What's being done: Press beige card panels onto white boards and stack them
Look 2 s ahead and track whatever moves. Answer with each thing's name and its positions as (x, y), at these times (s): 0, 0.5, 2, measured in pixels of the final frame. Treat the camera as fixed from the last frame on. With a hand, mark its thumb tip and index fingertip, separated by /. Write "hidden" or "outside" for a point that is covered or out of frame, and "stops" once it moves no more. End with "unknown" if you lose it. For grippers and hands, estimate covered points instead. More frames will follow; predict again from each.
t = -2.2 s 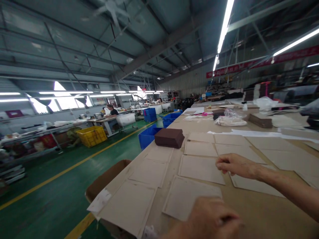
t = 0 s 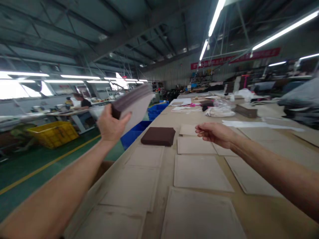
left hand: (129, 113)/(115, 108) (227, 172)/(209, 151) outside

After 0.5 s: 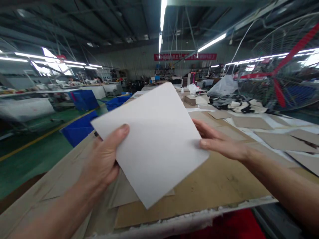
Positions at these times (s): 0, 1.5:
stack of white boards with brown backing: (152, 143) (256, 184)
left hand: (130, 129)/(129, 123) (204, 186)/(190, 176)
right hand: (198, 143)/(188, 122) (282, 196)/(265, 188)

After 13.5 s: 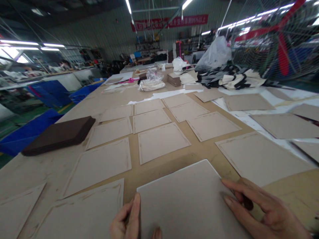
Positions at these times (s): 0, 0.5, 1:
beige card panel: (187, 206) (189, 212) (187, 222)

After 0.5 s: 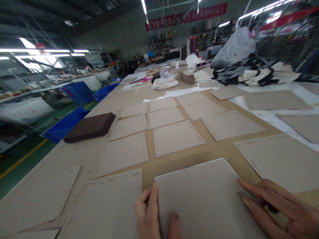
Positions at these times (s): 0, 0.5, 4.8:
beige card panel: (202, 204) (201, 219) hidden
beige card panel: (40, 199) (40, 199) outside

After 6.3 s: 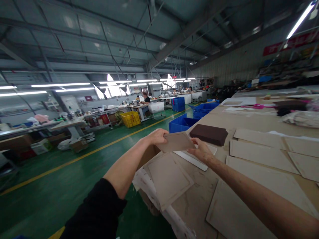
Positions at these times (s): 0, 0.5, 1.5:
beige card panel: (175, 142) (177, 139) (231, 130)
left hand: (170, 141)/(168, 140) (165, 169)/(167, 165) (235, 149)/(235, 145)
right hand: (188, 145)/(190, 142) (188, 140)/(189, 140) outside

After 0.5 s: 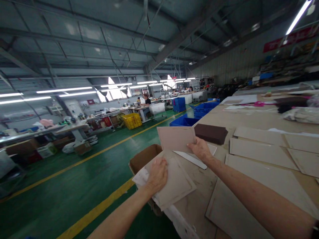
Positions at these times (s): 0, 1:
beige card panel: (176, 139) (225, 128)
left hand: (165, 169)/(168, 164) (230, 146)/(230, 143)
right hand: (188, 139)/(188, 139) outside

